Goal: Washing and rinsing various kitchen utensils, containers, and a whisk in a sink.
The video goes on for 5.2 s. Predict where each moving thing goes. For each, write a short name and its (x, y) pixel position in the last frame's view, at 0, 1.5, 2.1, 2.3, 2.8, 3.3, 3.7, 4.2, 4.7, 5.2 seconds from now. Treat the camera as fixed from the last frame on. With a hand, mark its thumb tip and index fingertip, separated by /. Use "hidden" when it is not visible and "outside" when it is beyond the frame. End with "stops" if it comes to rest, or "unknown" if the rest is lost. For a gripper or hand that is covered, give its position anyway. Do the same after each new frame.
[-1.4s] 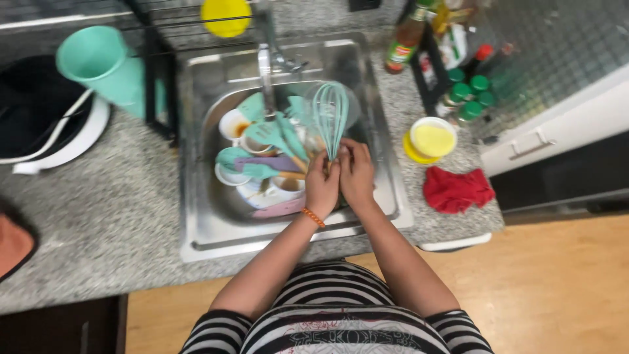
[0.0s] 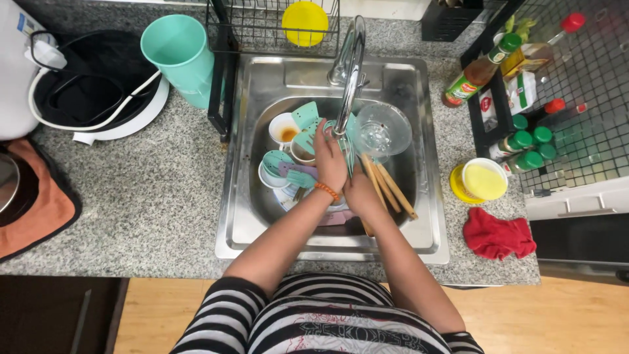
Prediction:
teal whisk with wooden handle: (347, 157) (343, 161) (345, 171) (349, 171) (341, 170) (332, 154) (332, 152) (325, 150) (334, 142) (320, 136)
left hand: (331, 137)/(324, 120) (313, 142)/(308, 131) (317, 134)/(328, 138) (329, 139)/(333, 138) (334, 145)/(334, 130) (316, 142)/(319, 137) (328, 145)/(333, 150) (333, 147)/(341, 151) (342, 148)/(314, 126) (330, 144)/(318, 145)
right hand: (344, 175)/(351, 172) (341, 174)/(340, 159) (350, 177)/(356, 165) (360, 174)/(362, 162) (352, 172)/(348, 172) (338, 158)/(337, 153) (340, 157)/(341, 145) (341, 158)/(337, 150) (347, 155)/(347, 157) (336, 150)/(333, 158)

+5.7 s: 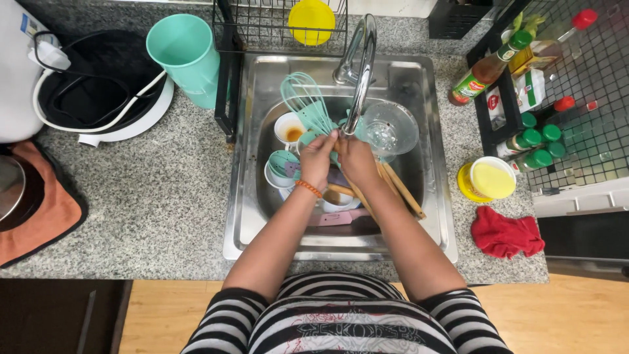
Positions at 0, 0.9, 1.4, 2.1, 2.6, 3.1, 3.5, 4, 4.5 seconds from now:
teal whisk with wooden handle: (320, 121) (317, 112) (311, 116) (329, 129) (352, 142) (366, 155) (365, 156) (369, 162) (370, 164)
left hand: (333, 134)/(338, 140) (342, 140)/(345, 130) (339, 138)/(341, 129) (344, 144)/(352, 148) (365, 158)/(358, 159) (368, 136)/(346, 118) (373, 140)/(329, 127) (365, 127)/(350, 122) (343, 133)/(355, 132)
right hand: (340, 135)/(338, 149) (344, 128)/(342, 153) (342, 137)/(340, 143) (363, 156)/(352, 174) (359, 176)/(362, 162) (370, 180)/(371, 166) stops

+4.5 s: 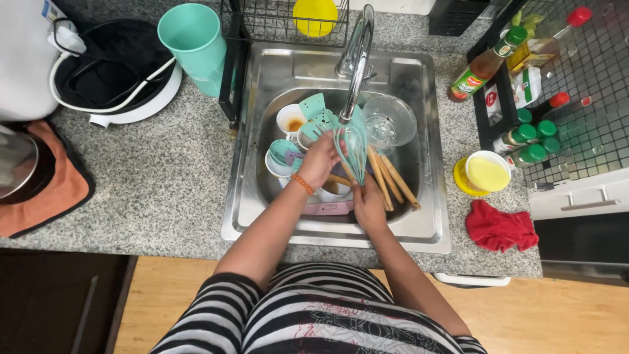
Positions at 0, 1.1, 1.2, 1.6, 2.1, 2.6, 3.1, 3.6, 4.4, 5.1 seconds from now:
teal whisk with wooden handle: (356, 164) (342, 163) (341, 163) (330, 145) (334, 132) (335, 132) (337, 124) (333, 130) (318, 121) (317, 119)
left hand: (331, 133)/(342, 133) (337, 146)/(330, 129) (338, 148)/(338, 134) (318, 135)/(322, 134) (338, 142)/(337, 152) (341, 142)/(328, 130) (340, 129)/(339, 141) (343, 147)/(347, 156) (337, 145)/(338, 140) (341, 146)/(342, 140)
right hand: (354, 181)/(360, 167) (348, 180)/(352, 168) (344, 180)/(346, 166) (331, 156)/(338, 142) (344, 132)/(335, 153) (350, 139)/(341, 156) (347, 151)/(343, 148) (352, 138)/(344, 160) (347, 141)/(346, 146) (348, 143)/(343, 151)

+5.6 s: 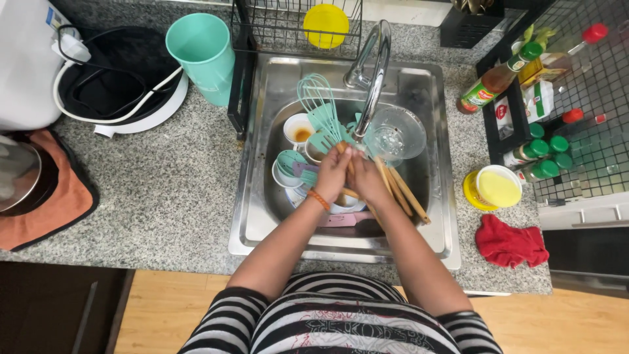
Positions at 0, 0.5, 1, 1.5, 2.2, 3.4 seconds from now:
teal whisk with wooden handle: (328, 123) (328, 134) (349, 140) (368, 147) (367, 158) (348, 155)
left hand: (348, 148)/(355, 149) (338, 150)/(342, 155) (354, 160)/(344, 154) (365, 162)/(361, 150) (351, 150)/(355, 138) (352, 172)/(348, 154)
right hand: (357, 150)/(349, 172) (349, 181)/(347, 170) (352, 178)/(352, 159) (367, 177)/(371, 158) (379, 189)/(383, 169) (358, 183)/(360, 163)

